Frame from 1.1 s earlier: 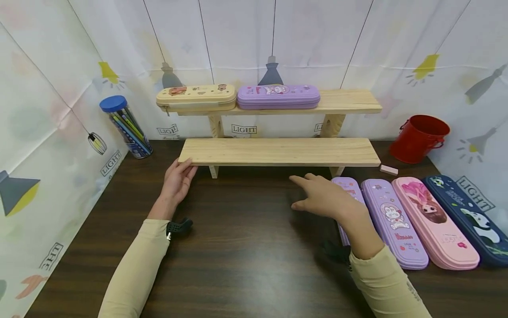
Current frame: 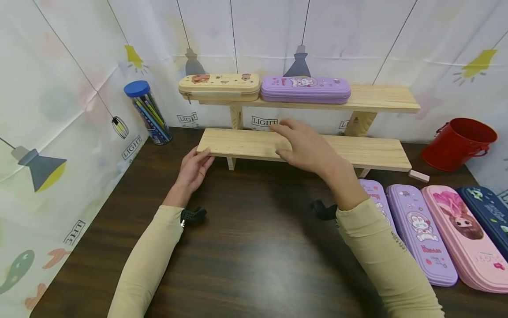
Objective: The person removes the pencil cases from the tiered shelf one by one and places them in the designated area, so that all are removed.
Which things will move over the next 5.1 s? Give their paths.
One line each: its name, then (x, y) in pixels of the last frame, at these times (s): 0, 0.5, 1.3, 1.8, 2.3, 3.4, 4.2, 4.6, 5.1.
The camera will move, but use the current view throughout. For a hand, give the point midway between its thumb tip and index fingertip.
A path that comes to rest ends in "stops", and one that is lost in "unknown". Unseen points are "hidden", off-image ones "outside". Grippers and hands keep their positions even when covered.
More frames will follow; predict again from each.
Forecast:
purple cartoon pencil case: (306, 88) (306, 88) (312, 93) (317, 98) (321, 112) (320, 146) (306, 174) (295, 183) (278, 199)
right hand: (280, 139) (290, 97) (300, 95) (304, 98) (316, 103) (312, 133) (299, 160) (289, 169) (271, 188)

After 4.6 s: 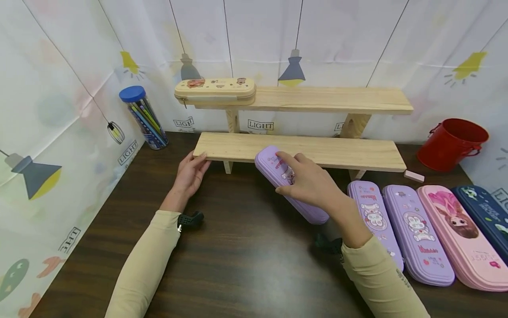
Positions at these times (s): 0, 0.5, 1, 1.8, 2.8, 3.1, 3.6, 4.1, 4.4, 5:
purple cartoon pencil case: (291, 185) (275, 201) (279, 211) (306, 212) (335, 213) stops
right hand: (285, 171) (267, 190) (270, 197) (303, 192) (334, 194) (335, 194) (331, 194) (307, 182) (286, 178) (263, 149)

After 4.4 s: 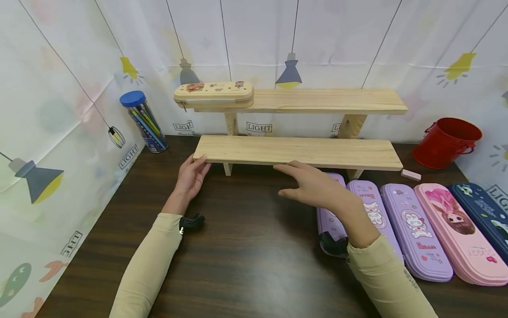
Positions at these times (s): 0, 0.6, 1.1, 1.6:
right hand: (285, 178) (262, 151) (250, 116) (247, 103)

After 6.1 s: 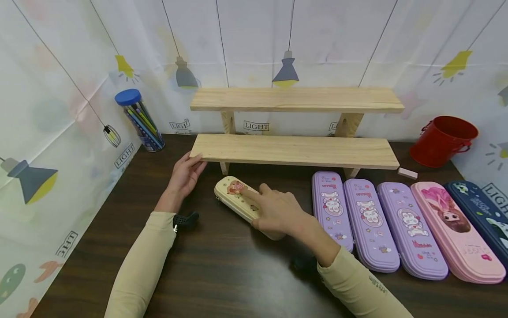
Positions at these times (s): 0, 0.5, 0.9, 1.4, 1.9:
cream cartoon pencil case: (249, 206) (253, 210) (259, 208) (266, 208) (275, 208)
right hand: (256, 204) (252, 207) (259, 202) (267, 201) (278, 203)

